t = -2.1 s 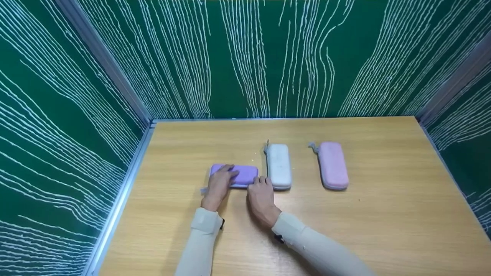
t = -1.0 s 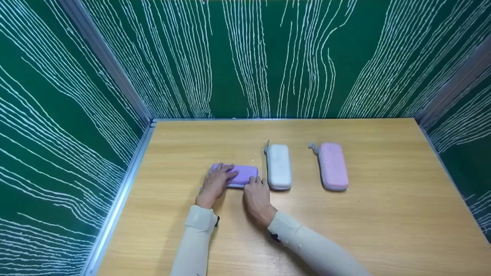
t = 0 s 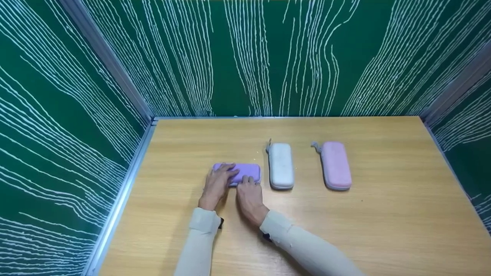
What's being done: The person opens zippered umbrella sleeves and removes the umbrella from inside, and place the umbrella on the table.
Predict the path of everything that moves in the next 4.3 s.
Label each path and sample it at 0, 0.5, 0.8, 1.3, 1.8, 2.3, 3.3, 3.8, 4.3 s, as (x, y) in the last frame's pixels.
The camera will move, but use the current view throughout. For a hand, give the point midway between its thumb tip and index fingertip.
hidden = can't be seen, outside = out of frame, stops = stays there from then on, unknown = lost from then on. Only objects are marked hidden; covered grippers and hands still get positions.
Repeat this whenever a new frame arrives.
right hand: (253, 185) (250, 184) (249, 185) (242, 182) (241, 182) (246, 180) (253, 172) stops

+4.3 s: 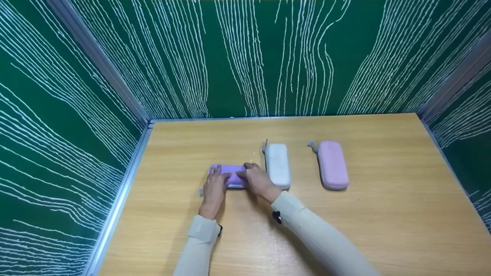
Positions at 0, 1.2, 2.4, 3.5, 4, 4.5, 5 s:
left hand: (239, 176) (237, 176) (241, 175) (244, 169) stops
right hand: (250, 174) (249, 178) (250, 184) (246, 186) (246, 187) stops

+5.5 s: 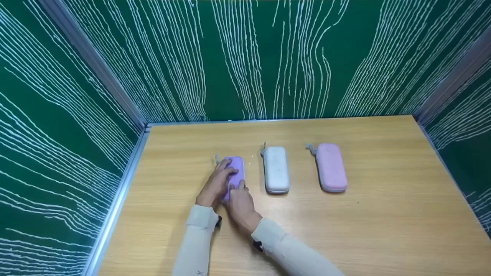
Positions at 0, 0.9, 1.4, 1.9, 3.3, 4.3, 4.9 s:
purple zippered umbrella case: (232, 179) (233, 178) (232, 179) (232, 178) (226, 178) (221, 179) (221, 178)
left hand: (245, 170) (245, 177) (247, 180) (247, 183) (225, 177) (212, 178) (212, 178)
right hand: (241, 189) (243, 191) (253, 188) (256, 186) (250, 187) (251, 186) (238, 183)

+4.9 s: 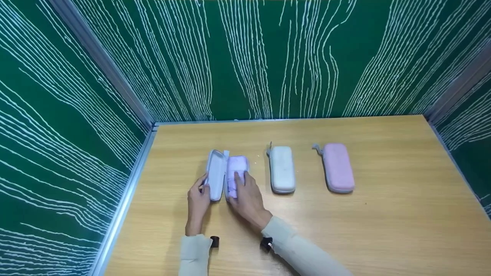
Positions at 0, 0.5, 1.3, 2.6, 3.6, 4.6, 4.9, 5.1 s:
folded lavender umbrella: (238, 178) (238, 177) (238, 177) (239, 177) (241, 176) (240, 168) (243, 166) (245, 166)
right hand: (243, 182) (240, 184) (240, 180) (243, 177) (246, 176) (245, 171) (249, 168) (251, 167)

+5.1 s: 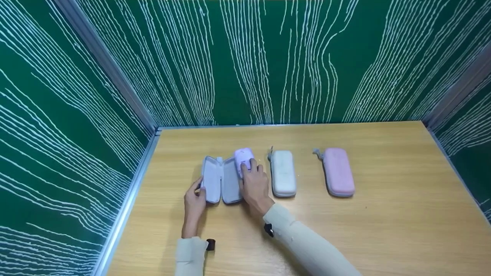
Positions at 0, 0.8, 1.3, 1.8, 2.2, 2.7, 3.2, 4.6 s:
purple zippered umbrella case: (221, 180) (209, 174) (206, 171) (205, 169) (202, 167) (199, 165) (197, 162) (195, 160)
folded lavender umbrella: (247, 169) (250, 173) (247, 173) (244, 170) (242, 168) (239, 166) (236, 164) (234, 163)
left hand: (213, 180) (200, 174) (197, 171) (194, 170) (192, 167) (189, 165) (188, 162) (198, 167)
right hand: (252, 171) (256, 173) (253, 175) (248, 177) (246, 176) stops

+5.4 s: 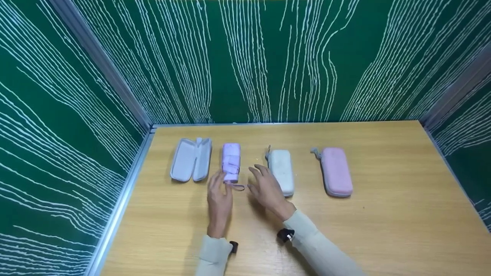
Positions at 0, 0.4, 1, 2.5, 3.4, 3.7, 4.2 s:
left hand: (237, 176) (254, 181) (275, 184) (301, 186) (300, 187) stops
right hand: (259, 174) (270, 174) (284, 175) (303, 166) (303, 155) stops

